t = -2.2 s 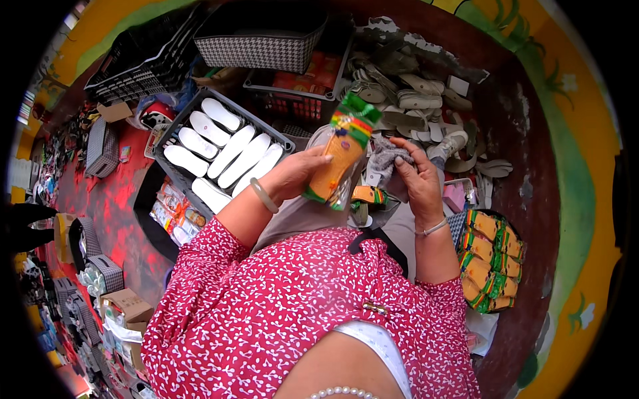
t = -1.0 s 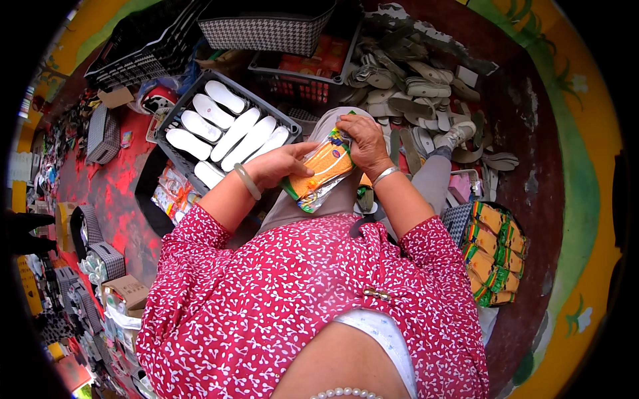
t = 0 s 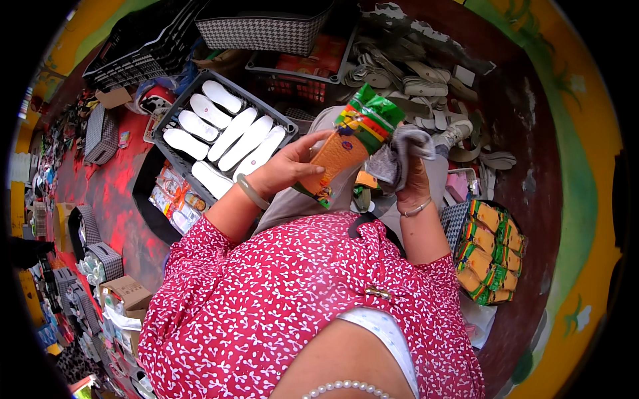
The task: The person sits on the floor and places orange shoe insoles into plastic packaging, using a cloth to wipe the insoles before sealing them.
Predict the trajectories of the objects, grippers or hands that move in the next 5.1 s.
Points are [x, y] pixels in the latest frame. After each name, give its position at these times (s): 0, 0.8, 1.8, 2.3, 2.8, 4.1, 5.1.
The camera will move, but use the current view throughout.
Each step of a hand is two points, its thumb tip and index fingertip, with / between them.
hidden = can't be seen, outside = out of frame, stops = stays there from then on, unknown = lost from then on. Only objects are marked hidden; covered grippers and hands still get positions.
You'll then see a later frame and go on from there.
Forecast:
orange insoles in green-topped plastic packet: [344, 148] [359, 172] [366, 185] [370, 185] [374, 184] [363, 155] [354, 169]
gray wiping cloth: [399, 156] [390, 162] [409, 148] [412, 161] [431, 164] [437, 134] [353, 124]
left hand: [324, 172]/[334, 134] [372, 133]/[387, 139] [398, 151]/[406, 158] [400, 165]/[411, 160] [399, 181]/[402, 180] [372, 139]/[385, 126] [348, 121]/[375, 129]
right hand: [415, 147]/[393, 122] [398, 144]/[394, 135] [413, 152]/[402, 135] [405, 155]/[406, 140] [420, 154]/[426, 144] [444, 129]/[436, 124] [376, 138]/[368, 119]

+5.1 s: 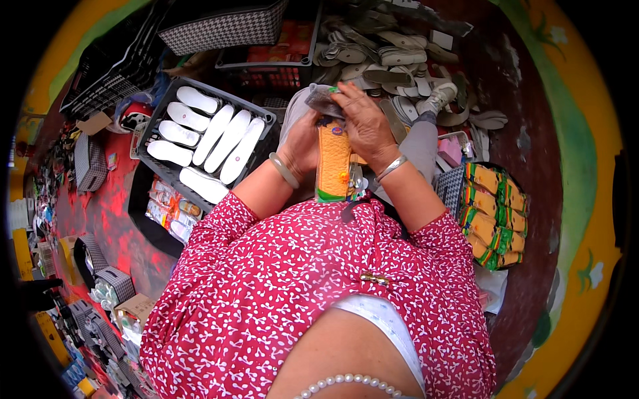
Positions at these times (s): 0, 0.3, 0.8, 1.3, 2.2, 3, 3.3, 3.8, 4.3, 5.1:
orange insoles in green-topped plastic packet: [333, 148] [327, 134] [345, 146] [338, 91] [356, 134] [355, 143] [350, 135] [354, 138] [350, 141] [342, 140]
gray wiping cloth: [323, 102] [306, 169] [357, 117] [383, 151] [390, 156] [376, 95] [420, 94] [402, 107] [370, 91] [368, 107]
left hand: [319, 100]/[348, 103] [304, 95]/[344, 97] [332, 103]/[363, 107] [350, 88]/[352, 62] [363, 95]/[379, 96] [363, 107]/[377, 110] [349, 96]/[365, 98] [353, 99]/[373, 100] [347, 97]/[366, 100] [337, 96]/[359, 102]
right hand: [351, 112]/[339, 94] [330, 176]/[314, 164] [372, 107]/[362, 91] [400, 113]/[372, 100] [396, 111]/[381, 116] [396, 88]/[392, 79] [433, 81]/[435, 68] [409, 83]/[407, 87] [380, 99]/[376, 86] [377, 109]/[375, 93]

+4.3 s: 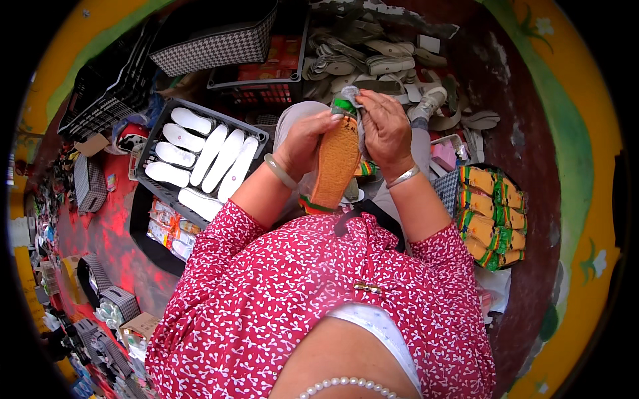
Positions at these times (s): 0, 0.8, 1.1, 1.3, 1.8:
orange insoles in green-topped plastic packet: [337, 156] [330, 155] [332, 155] [330, 157] [331, 172]
gray wiping cloth: [353, 105] [353, 120] [360, 116] [390, 121] [311, 134]
left hand: [332, 112]/[351, 113] [322, 112]/[345, 116] [319, 114]/[343, 122] [317, 121]/[341, 127] [334, 155]/[345, 135]
right hand: [364, 111]/[359, 99] [362, 122]/[359, 106] [371, 110]/[367, 105] [398, 106]/[386, 105] [325, 137]/[317, 123]

